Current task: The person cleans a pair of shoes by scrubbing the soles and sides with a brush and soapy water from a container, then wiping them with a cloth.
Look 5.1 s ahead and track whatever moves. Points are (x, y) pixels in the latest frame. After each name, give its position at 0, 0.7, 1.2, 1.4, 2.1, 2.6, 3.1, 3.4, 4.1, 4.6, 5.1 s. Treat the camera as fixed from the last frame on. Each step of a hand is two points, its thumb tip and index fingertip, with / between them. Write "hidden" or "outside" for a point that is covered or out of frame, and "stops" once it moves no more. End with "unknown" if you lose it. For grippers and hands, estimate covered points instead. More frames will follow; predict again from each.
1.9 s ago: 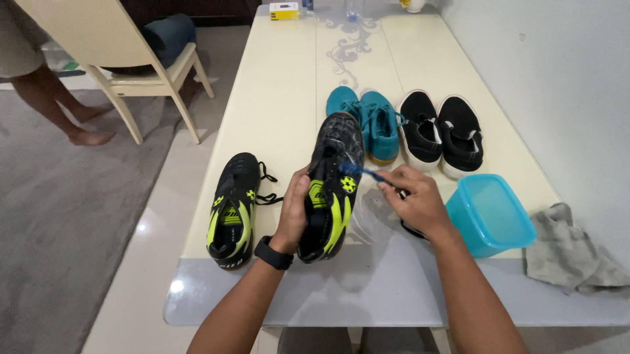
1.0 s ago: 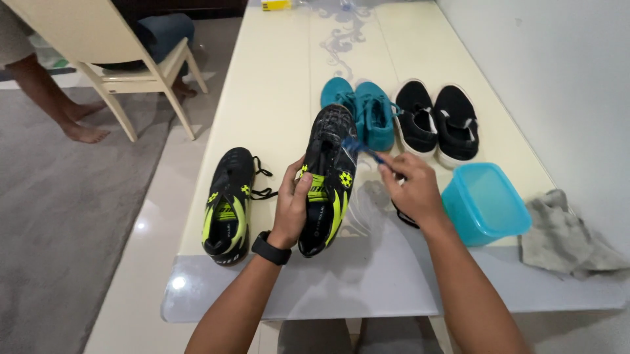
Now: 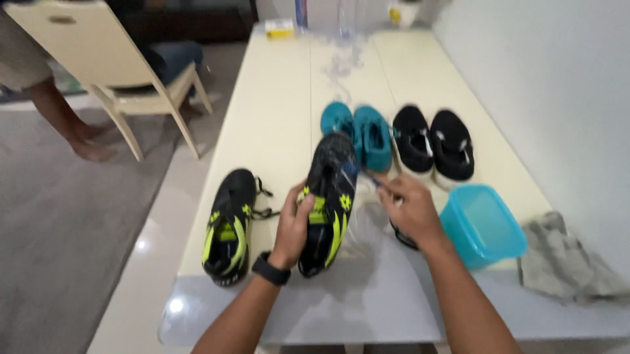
black and neon yellow soccer shoe: (328, 204) (327, 199) (327, 200) (331, 204) (327, 203) (320, 195) (320, 196) (317, 195) (317, 197) (319, 201) (325, 200)
blue toothbrush: (371, 179) (361, 185) (360, 187) (376, 174) (358, 200) (352, 195) (348, 207) (351, 210) (353, 208) (379, 178) (371, 187)
left hand: (310, 193)/(306, 179) (308, 190)/(305, 176) (307, 191)/(305, 176) (316, 195)/(311, 179) (314, 206)/(307, 180) (310, 201)/(299, 173) (309, 201)/(299, 173) (301, 200)/(300, 178) (308, 199)/(315, 194) (303, 202)/(305, 209) (313, 208)/(319, 186)
right hand: (381, 190)/(380, 182) (370, 194)/(366, 184) (371, 196)/(367, 184) (385, 185)/(383, 172) (365, 205)/(364, 199) (363, 205)/(359, 197) (357, 212)/(348, 202) (360, 214)/(352, 205) (360, 214)/(352, 205) (383, 185)/(379, 175) (377, 193)/(373, 181)

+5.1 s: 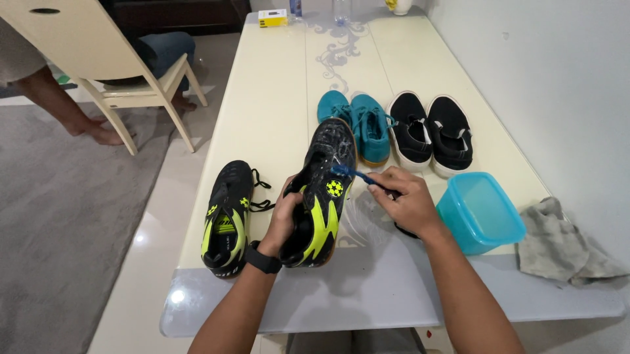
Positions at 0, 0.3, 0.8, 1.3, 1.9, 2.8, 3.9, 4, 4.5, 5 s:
black and neon yellow soccer shoe: (319, 193) (323, 195) (321, 195) (320, 193) (321, 196) (330, 204) (324, 199) (328, 203) (332, 207) (327, 199)
blue toothbrush: (364, 178) (376, 163) (370, 166) (369, 166) (367, 171) (364, 167) (375, 163) (367, 168) (378, 162) (380, 159)
left hand: (306, 201)/(312, 178) (308, 199)/(312, 176) (308, 195)/(307, 174) (310, 193)/(303, 172) (312, 195)/(299, 169) (328, 208)/(312, 172) (315, 195)/(308, 169) (327, 205)/(313, 170) (330, 209)/(317, 172) (314, 193)/(315, 175)
right hand: (370, 184)/(367, 173) (382, 173)/(380, 160) (374, 176)/(371, 165) (376, 176)/(374, 166) (372, 181)/(372, 175) (370, 175)/(366, 174) (384, 174)/(378, 160) (379, 179)/(371, 165) (385, 173)/(381, 162) (385, 171)/(384, 159)

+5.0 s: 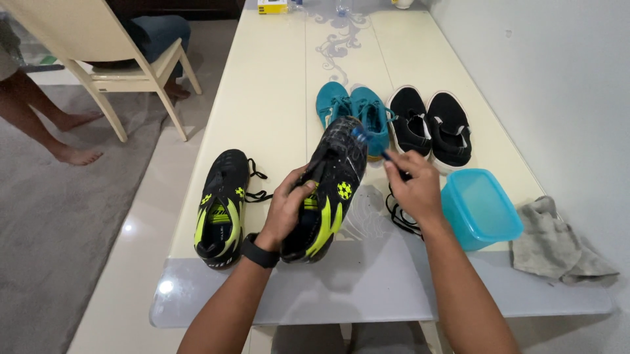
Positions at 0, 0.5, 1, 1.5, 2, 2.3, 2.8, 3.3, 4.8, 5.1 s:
black and neon yellow soccer shoe: (326, 190) (314, 186) (317, 183) (320, 181) (320, 181) (319, 181) (319, 181) (318, 179) (313, 176) (310, 177)
blue toothbrush: (381, 151) (375, 158) (359, 178) (372, 152) (361, 158) (365, 155) (354, 169) (353, 166) (351, 169) (347, 173)
left hand: (313, 183)/(314, 165) (296, 174)/(306, 175) (305, 179)/(303, 161) (315, 182)/(304, 157) (319, 183)/(305, 157) (315, 181)/(301, 155) (313, 181)/(300, 155) (308, 180)/(298, 158) (302, 172)/(298, 157) (296, 170)/(299, 159)
right hand: (385, 163)/(385, 151) (379, 165)/(377, 153) (369, 183)/(360, 171) (384, 164)/(379, 154) (373, 170)/(375, 172) (372, 168)/(371, 159) (362, 177)/(360, 177) (364, 174)/(358, 163) (361, 177)/(356, 166) (358, 181)/(351, 170)

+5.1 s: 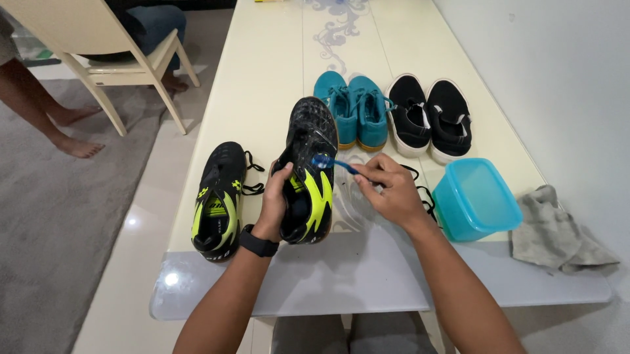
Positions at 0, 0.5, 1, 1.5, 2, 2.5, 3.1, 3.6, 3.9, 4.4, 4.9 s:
black and neon yellow soccer shoe: (308, 171) (305, 171) (306, 173) (308, 172) (314, 172) (318, 172) (331, 188) (329, 184) (332, 191) stops
blue toothbrush: (346, 167) (340, 182) (346, 178) (359, 163) (360, 159) (362, 150) (366, 154) (372, 150) (361, 162) (363, 161) (381, 141)
left hand: (294, 164)/(297, 152) (287, 160)/(304, 155) (285, 164)/(295, 156) (285, 166)/(298, 159) (301, 171)/(300, 154) (309, 175)/(296, 149) (328, 190)/(314, 154) (324, 186)/(309, 151) (338, 198)/(318, 156) (336, 201)/(313, 155) (338, 209)/(316, 155)
right hand: (357, 175)/(350, 164) (351, 186)/(343, 176) (352, 185)/(348, 173) (364, 171)/(360, 160) (368, 169)/(366, 161) (371, 160)/(367, 146) (371, 162)/(368, 148) (378, 158)/(375, 144) (369, 170)/(364, 156) (372, 168)/(366, 157) (392, 154)/(390, 138)

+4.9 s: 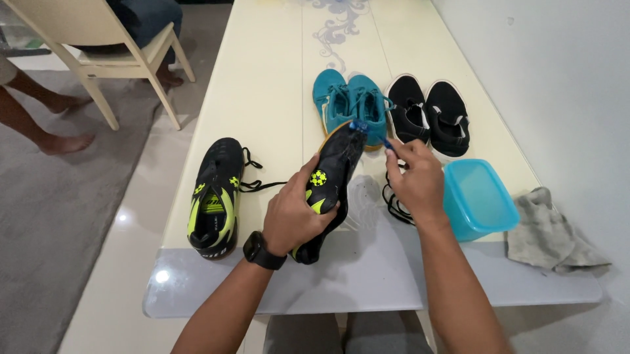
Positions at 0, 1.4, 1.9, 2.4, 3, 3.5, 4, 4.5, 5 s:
black and neon yellow soccer shoe: (330, 189) (332, 186) (329, 182) (331, 184) (342, 198) (321, 179) (317, 174) stops
blue toothbrush: (381, 141) (389, 137) (380, 144) (378, 144) (394, 135) (384, 146) (376, 147) (370, 145) (366, 154)
left hand: (338, 207)/(316, 153) (326, 189)/(316, 146) (325, 186)/(309, 143) (325, 186)/(316, 147) (333, 198)/(336, 157) (303, 179)/(311, 165) (297, 154)/(320, 157) (299, 156)/(314, 148) (302, 160)/(307, 144)
right hand: (391, 153)/(390, 138) (393, 146)/(393, 135) (383, 153)/(383, 141) (382, 153)/(381, 141) (400, 145)/(395, 135) (388, 153)/(387, 145) (380, 154)/(377, 142) (383, 151)/(375, 138) (375, 158)/(369, 149)

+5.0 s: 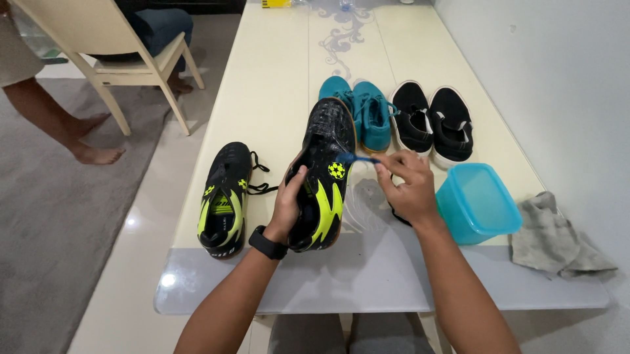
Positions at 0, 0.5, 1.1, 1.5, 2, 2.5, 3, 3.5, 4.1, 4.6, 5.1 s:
black and neon yellow soccer shoe: (321, 176) (321, 178) (320, 183) (323, 182) (336, 192) (337, 196) (330, 187) (323, 184) (326, 184) (320, 182) (323, 189)
blue toothbrush: (369, 159) (372, 154) (375, 160) (379, 154) (394, 141) (374, 156) (388, 145) (371, 158) (376, 155) (375, 155) (386, 151)
left hand: (307, 165)/(312, 149) (305, 167)/(306, 149) (304, 175)/(314, 166) (310, 173)/(320, 162) (334, 188)/(323, 157) (337, 191)/(325, 159) (322, 180)/(316, 156) (310, 177)/(307, 156) (314, 178)/(309, 155) (304, 172)/(303, 153) (307, 181)/(320, 176)
right hand: (378, 163)/(373, 154) (381, 159)/(375, 152) (382, 161)/(380, 152) (386, 158)/(385, 150) (402, 149)/(400, 139) (381, 161)/(378, 151) (397, 151)/(393, 142) (378, 165)/(376, 154) (382, 163)/(383, 156) (382, 161)/(380, 153) (390, 157)/(390, 147)

